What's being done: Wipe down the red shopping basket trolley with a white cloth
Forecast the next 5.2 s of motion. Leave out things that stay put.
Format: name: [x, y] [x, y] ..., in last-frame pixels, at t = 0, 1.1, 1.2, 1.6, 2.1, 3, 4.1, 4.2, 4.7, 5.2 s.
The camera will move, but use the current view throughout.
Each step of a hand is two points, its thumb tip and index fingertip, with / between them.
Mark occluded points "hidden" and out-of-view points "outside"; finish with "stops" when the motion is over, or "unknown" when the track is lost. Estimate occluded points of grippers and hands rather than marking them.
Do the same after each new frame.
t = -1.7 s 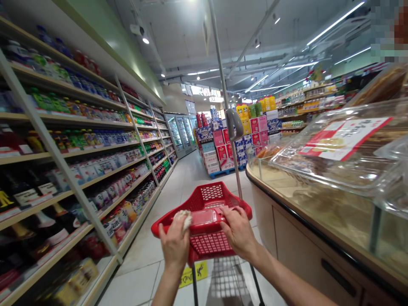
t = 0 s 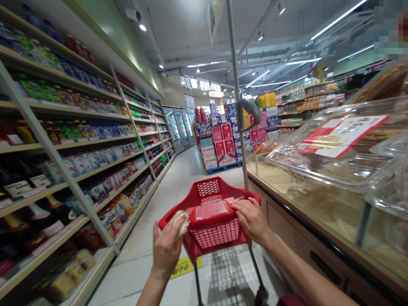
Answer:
white cloth: [182, 222] [193, 214] [193, 215] [209, 215] [232, 205] [231, 206] [224, 207] [224, 206] [249, 195] [245, 195]
left hand: [180, 231]/[183, 219] [194, 233]/[192, 211] [193, 234]/[189, 213] [204, 230]/[196, 213] [208, 227]/[200, 212] [206, 227]/[202, 212] stops
right hand: [238, 212]/[230, 208] [191, 227]/[189, 210] [193, 228]/[190, 216] [215, 222]/[208, 210] [239, 209]/[232, 202] [239, 215]/[230, 205] [235, 214]/[226, 205] [234, 215]/[225, 206] [246, 205]/[239, 197] [252, 205]/[244, 196]

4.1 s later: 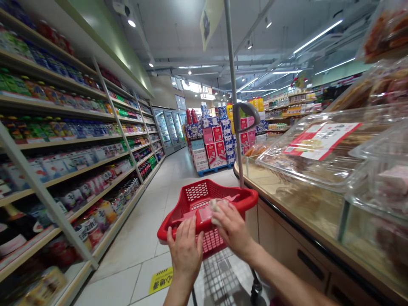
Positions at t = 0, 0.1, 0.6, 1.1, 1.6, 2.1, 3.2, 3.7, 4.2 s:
white cloth: [217, 210] [216, 208] [241, 197] [237, 197] [238, 197] [248, 199] [240, 194] [232, 207] [228, 204]
left hand: [199, 231]/[196, 216] [199, 231]/[196, 216] [198, 233]/[195, 217] [198, 233]/[197, 217] [197, 234]/[196, 217] [193, 237]/[193, 219] [189, 236]/[188, 220] [193, 232]/[193, 216] [199, 231]/[197, 215]
right hand: [228, 217]/[219, 208] [227, 218]/[218, 209] [239, 208]/[231, 199] [244, 207]/[236, 198] [243, 210]/[236, 195] [252, 202]/[243, 195] [244, 189]/[237, 189] [234, 215]/[223, 204] [230, 211]/[221, 202]

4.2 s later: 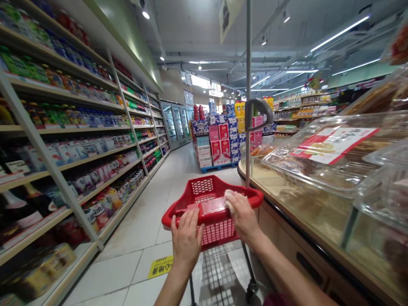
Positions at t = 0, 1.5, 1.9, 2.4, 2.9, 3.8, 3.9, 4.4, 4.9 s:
red shopping trolley: [211, 212] [213, 216] [210, 213] [194, 220] [191, 231] [188, 236] [187, 237] [189, 239] [189, 240]
white cloth: [229, 201] [213, 217] [233, 205] [230, 223] [229, 222] [248, 200] [231, 218] [241, 244] [247, 228]
left hand: [200, 224]/[199, 209] [197, 232]/[193, 225] [213, 245]/[203, 220] [212, 240]/[206, 220] [207, 238]/[205, 225] [208, 251]/[203, 231] stops
right hand: [232, 208]/[223, 198] [212, 225]/[204, 214] [233, 216]/[224, 207] [238, 230]/[227, 217] [236, 226]/[225, 217] [245, 208]/[238, 199] [242, 215]/[231, 208] [247, 246]/[236, 237] [252, 239]/[243, 226]

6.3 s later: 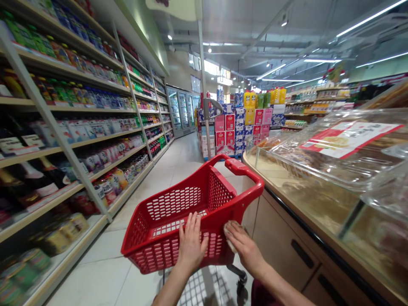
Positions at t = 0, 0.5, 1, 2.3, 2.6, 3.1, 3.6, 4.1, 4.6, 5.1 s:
white cloth: [230, 234] [205, 218] [174, 252] [181, 239] [194, 234] [213, 225] [228, 226] [242, 189] [252, 185] [231, 201]
left hand: [201, 235]/[199, 215] [178, 249]/[178, 227] [139, 271]/[138, 246] [155, 259]/[156, 236] [168, 251]/[169, 228] [184, 244]/[185, 222] [188, 242]/[189, 220] [189, 242]/[192, 219] [190, 242]/[193, 219] [194, 242]/[195, 219]
right hand: [235, 232]/[226, 223] [210, 239]/[201, 230] [175, 263]/[164, 259] [185, 255]/[176, 247] [196, 249]/[186, 242] [217, 237]/[208, 229] [233, 230]/[223, 221] [245, 193]/[238, 188] [246, 193]/[240, 184] [241, 201]/[229, 194]

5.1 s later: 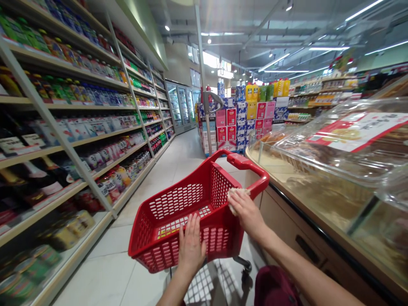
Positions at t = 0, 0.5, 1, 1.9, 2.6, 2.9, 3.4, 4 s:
red shopping trolley: [193, 215] [195, 215] [197, 213] [200, 212] [203, 203] [204, 200] stops
white cloth: [235, 199] [236, 193] [244, 190] [219, 208] [211, 209] [209, 208] [212, 204] [203, 223]
left hand: [198, 239]/[199, 217] [201, 239]/[202, 216] [205, 238]/[205, 214] [199, 242]/[198, 219] [195, 246]/[194, 222] [189, 248]/[187, 225] [189, 254]/[188, 228] [193, 260]/[192, 232]
right hand: [246, 199]/[234, 191] [242, 197]/[232, 190] [245, 196]/[237, 186] [227, 209]/[217, 202] [218, 208]/[210, 202] [213, 210]/[205, 203] [213, 208]/[206, 202] [209, 222]/[200, 215]

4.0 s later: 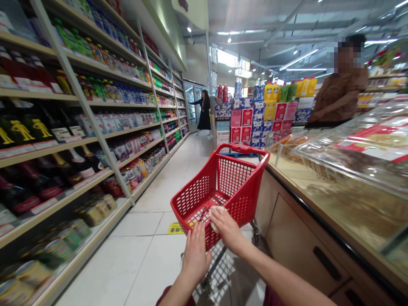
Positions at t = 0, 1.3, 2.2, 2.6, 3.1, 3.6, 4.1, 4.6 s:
red shopping trolley: [218, 196] [227, 197] [226, 191] [224, 191] [223, 194] [226, 196] stops
white cloth: [215, 218] [245, 230] [224, 220] [222, 221] [254, 217] [255, 239] [250, 244] [226, 231]
left hand: [203, 251]/[204, 225] [212, 246]/[213, 222] [204, 238]/[205, 215] [202, 237]/[213, 217] [211, 234]/[218, 216] [219, 240]/[227, 224] [215, 233]/[222, 225] [217, 232]/[224, 227]
right hand: [221, 218]/[212, 210] [250, 236]/[238, 222] [230, 225]/[222, 214] [224, 226]/[217, 216] [259, 231]/[251, 217] [262, 247]/[253, 230] [256, 249]/[250, 231] [227, 250]/[218, 244]

